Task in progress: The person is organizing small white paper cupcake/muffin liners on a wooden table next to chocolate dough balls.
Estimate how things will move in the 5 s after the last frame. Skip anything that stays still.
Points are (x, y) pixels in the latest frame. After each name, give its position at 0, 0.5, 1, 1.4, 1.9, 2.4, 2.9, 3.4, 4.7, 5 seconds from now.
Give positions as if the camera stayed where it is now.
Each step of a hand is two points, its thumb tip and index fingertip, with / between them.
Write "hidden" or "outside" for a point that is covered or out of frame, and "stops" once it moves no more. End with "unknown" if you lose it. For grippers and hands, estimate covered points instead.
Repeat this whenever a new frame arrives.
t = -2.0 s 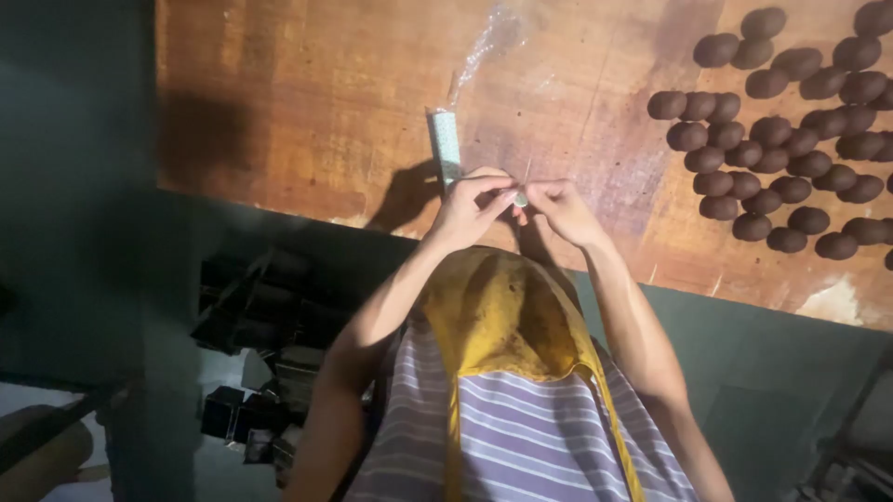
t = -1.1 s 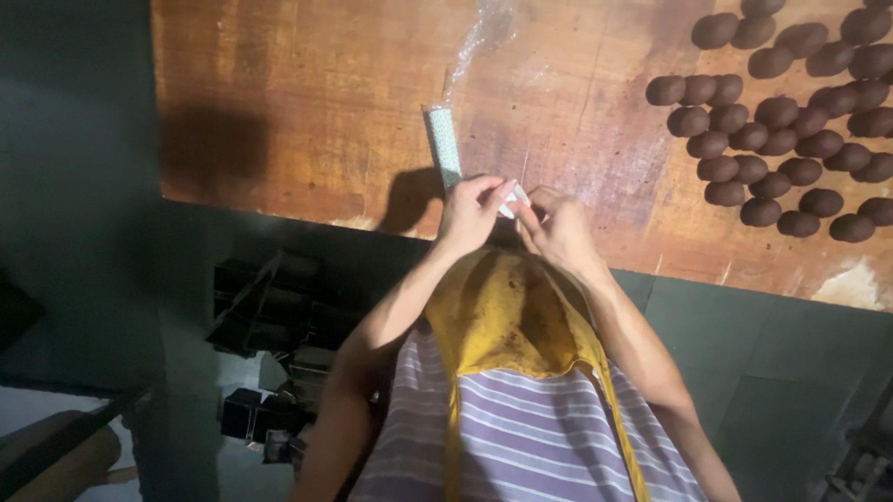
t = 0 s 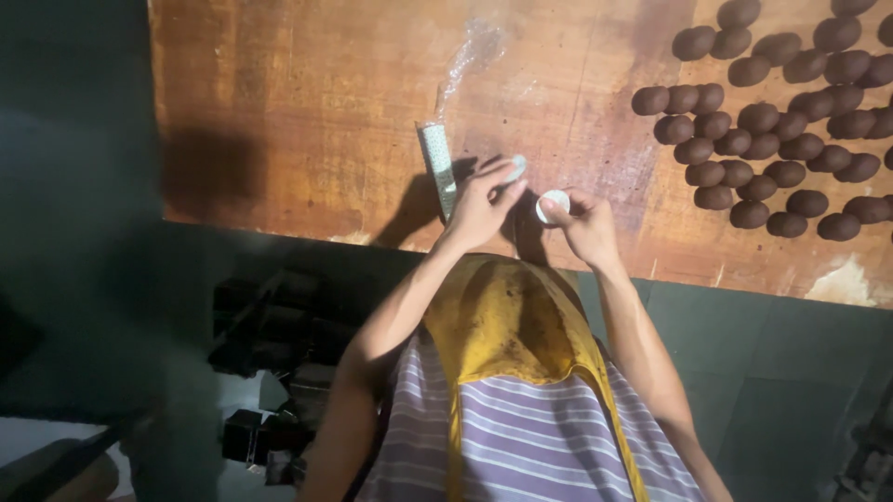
long stack of paper liners in plastic sleeve: (440, 167) (440, 167) (440, 167) (440, 167) (440, 167) (440, 167) (440, 167) (440, 167) (434, 171) (464, 184)
small bunch of nested paper liners: (553, 206) (537, 198) (506, 188) (522, 190) (540, 171) (553, 188) (558, 171) (554, 174) (571, 165) (583, 160)
small white-green paper liner: hidden hidden hidden hidden hidden (544, 165) (538, 163) (539, 125) (540, 141) (540, 141)
left hand: (523, 185)/(523, 163) (521, 184)/(522, 184) (485, 191)/(488, 185) (498, 204)/(499, 197) (522, 162)/(526, 162) (532, 151)/(530, 151) (531, 154)/(526, 150) (541, 156)/(532, 123) (448, 162)/(422, 140) (476, 194)/(458, 162)
right hand: (545, 203)/(543, 203) (543, 201)/(546, 208) (538, 190)/(547, 192) (503, 193)/(513, 206) (541, 176)/(554, 193) (553, 183)/(559, 200) (561, 160)/(571, 150) (554, 172)/(554, 174) (556, 177)/(574, 155) (491, 170)/(482, 157)

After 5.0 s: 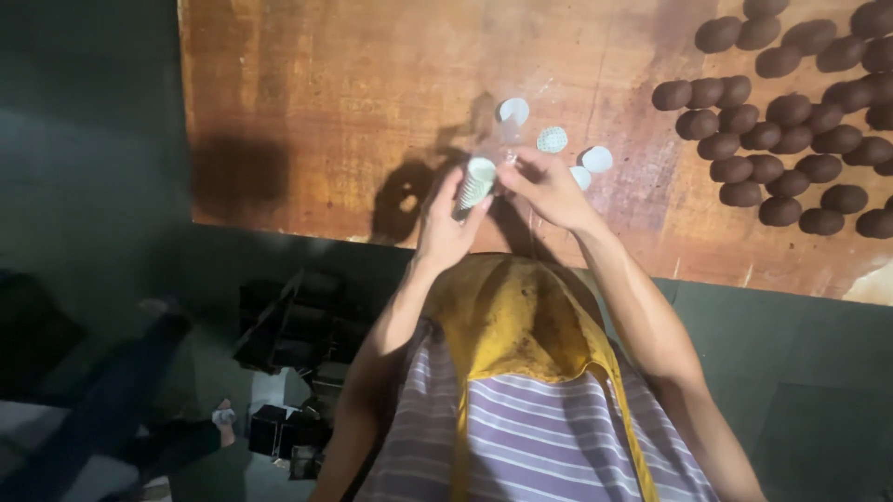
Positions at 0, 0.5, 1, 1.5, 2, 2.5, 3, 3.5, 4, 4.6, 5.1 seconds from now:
long stack of paper liners in plastic sleeve: (474, 187) (444, 225) (427, 227) (436, 158) (438, 178) stops
small white paper liner: (513, 112) (513, 112) (513, 112) (581, 81) (584, 130) stops
small bunch of nested paper liners: hidden hidden (429, 179) (512, 160) (538, 194) (545, 206) (560, 208) (578, 196) (575, 196) (572, 199) (567, 197)
small white paper liner: hidden hidden hidden hidden hidden hidden hidden hidden hidden (540, 129) (568, 57)
left hand: (486, 199)/(468, 166) (405, 182)/(445, 177) (414, 188)/(438, 180) (444, 158)/(408, 136) (536, 195)/(542, 183) (541, 198)/(545, 199) (560, 193)/(556, 196) (556, 171)/(548, 153) (552, 167)/(546, 148) (564, 188)/(560, 137) (565, 197)/(570, 162)
right hand: (502, 174)/(492, 160) (467, 142)/(464, 157) (434, 192)/(431, 173) (517, 176)/(518, 170) (544, 206)/(560, 189) (544, 209)/(543, 206) (556, 204)/(551, 210) (575, 192)/(579, 213) (580, 201)/(579, 195) (567, 204)/(567, 197) (569, 204)/(565, 196)

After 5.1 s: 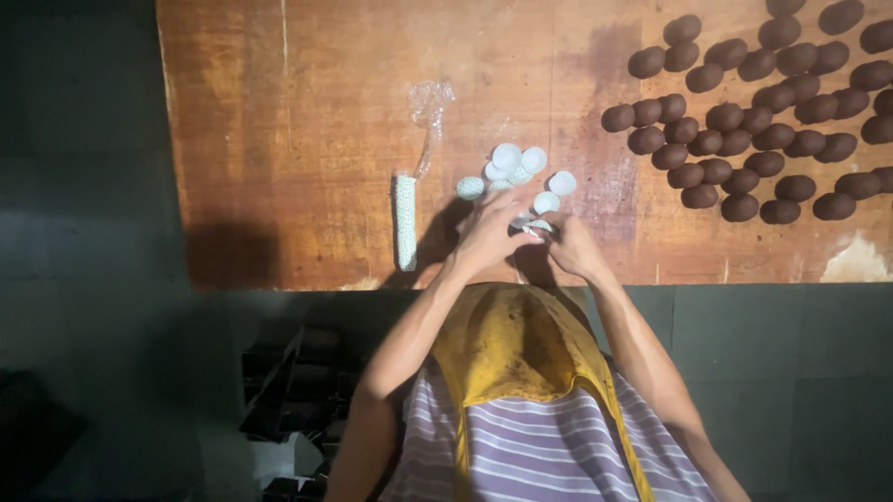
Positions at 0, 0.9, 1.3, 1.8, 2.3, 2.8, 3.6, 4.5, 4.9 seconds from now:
left hand: (530, 227)/(529, 194) (527, 233)/(531, 218) (532, 236)/(537, 203) (525, 227)/(522, 190) (529, 236)/(534, 206) (526, 227)/(529, 204) (523, 227)/(526, 199) (520, 229)/(528, 223) (523, 225)/(529, 217)
right hand: (538, 232)/(534, 225) (534, 239)/(530, 233) (540, 239)/(533, 226) (544, 242)/(536, 231) (536, 234)/(533, 231) (536, 236)/(536, 232) (542, 237)/(537, 230) (533, 238)/(538, 246) (539, 237)/(537, 234)

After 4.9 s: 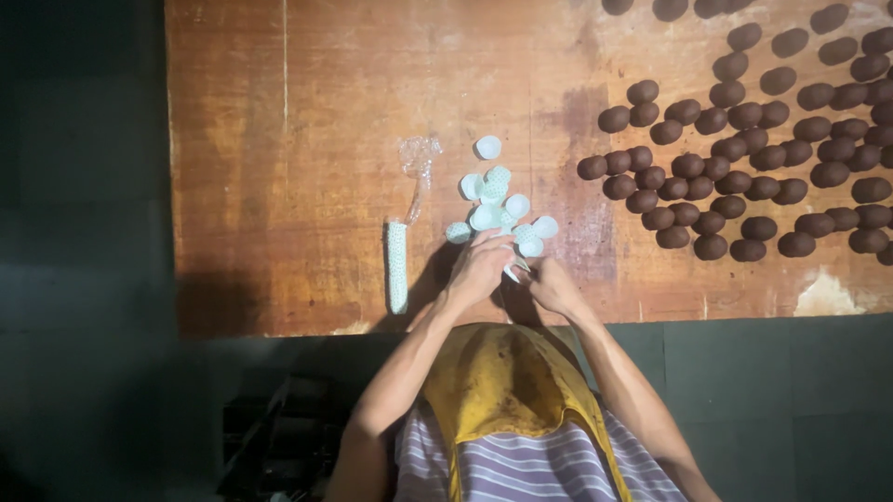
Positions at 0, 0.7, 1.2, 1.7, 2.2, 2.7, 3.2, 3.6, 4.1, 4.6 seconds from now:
long stack of paper liners in plastic sleeve: (396, 266) (396, 266) (396, 266) (396, 266) (396, 266) (392, 260) (420, 261) (416, 266) (421, 264) (384, 252)
small bunch of nested paper liners: (515, 269) (518, 262) (517, 260) (514, 259) (522, 257) (529, 237) hidden hidden hidden hidden
small bunch of nested paper liners: hidden hidden hidden hidden hidden hidden (434, 230) (440, 236) (461, 260) (528, 270)
left hand: (506, 262)/(512, 255) (508, 261)/(507, 225) (511, 263)/(511, 230) (510, 259)/(514, 238) (491, 242)/(480, 208) (409, 251)/(375, 229) (436, 267)/(414, 242) (431, 275)/(410, 250) (435, 269)/(412, 245) (418, 246)/(374, 232)
right hand: (522, 273)/(520, 271) (527, 271)/(522, 260) (523, 269)/(520, 258) (525, 268)/(517, 255) (524, 266)/(516, 254) (528, 253)/(530, 224) (460, 244)/(462, 206) (454, 235)/(446, 211) (458, 261)/(445, 248) (523, 270)/(521, 259)

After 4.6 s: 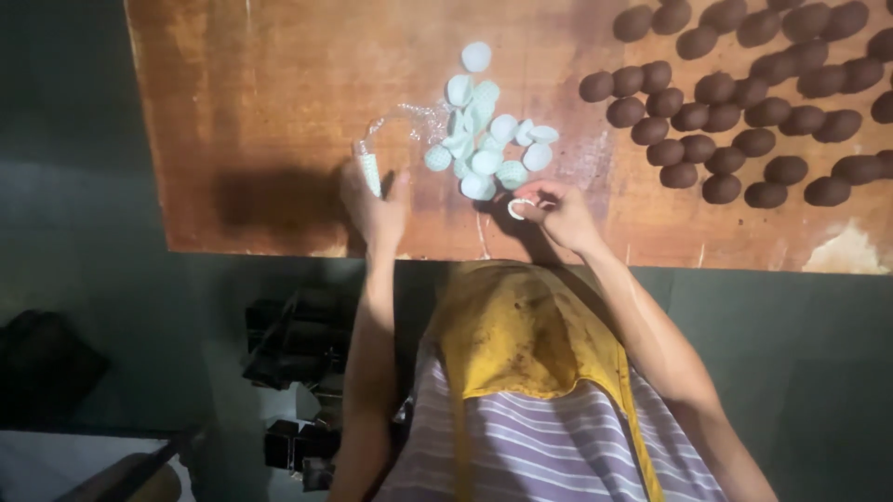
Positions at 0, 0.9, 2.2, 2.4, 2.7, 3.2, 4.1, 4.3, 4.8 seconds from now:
long stack of paper liners in plastic sleeve: (370, 181) (357, 201) stops
small bunch of nested paper liners: (522, 209) (522, 207) (528, 207) (529, 202) (532, 200) (526, 192) (531, 196) (543, 196) (545, 193)
left hand: (404, 176)/(356, 157) (516, 190)/(518, 195) (517, 198)/(522, 191) (516, 195)/(516, 190) (518, 190)/(515, 189) (487, 172)/(490, 161) (514, 191)/(515, 187) (497, 175)/(478, 147) (505, 173)/(507, 166)
right hand: (516, 209)/(516, 197) (524, 209)/(524, 215) (527, 203)/(530, 209) (528, 206)/(525, 211) (527, 196)/(523, 202) (519, 190)/(541, 185) (527, 196)/(532, 205) (534, 193)/(534, 198) (536, 192)/(538, 201)

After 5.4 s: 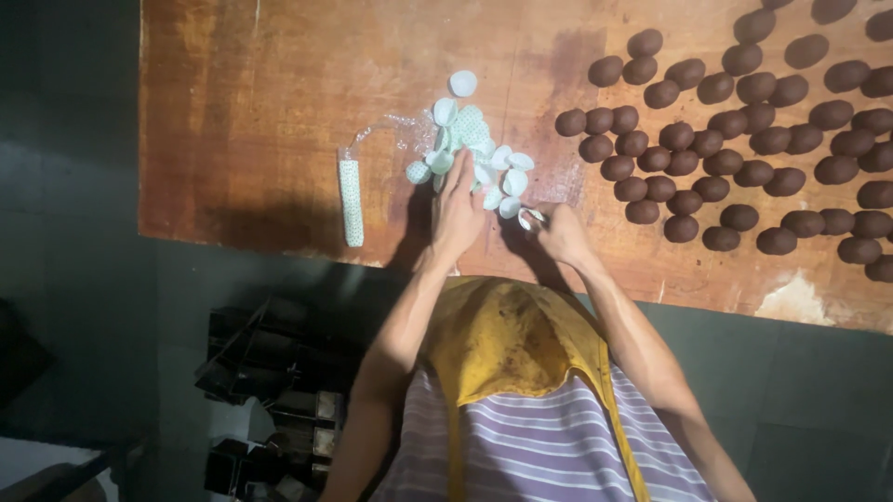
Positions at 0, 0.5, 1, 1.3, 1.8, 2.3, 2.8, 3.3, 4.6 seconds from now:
left hand: (481, 182)/(471, 153) (487, 191)/(475, 164) (501, 192)/(492, 169) (511, 212)/(516, 208) (510, 202)/(518, 193) (510, 197)/(516, 190) (512, 187)/(510, 168) (513, 203)/(512, 176) (495, 200)/(489, 168)
right hand: (528, 219)/(527, 225) (528, 216)/(535, 225) (536, 227)/(532, 223) (520, 223)/(521, 227) (528, 218)/(532, 224) (524, 219)/(539, 238) (536, 218)/(532, 221) (524, 212)/(524, 221) (516, 220)/(511, 218)

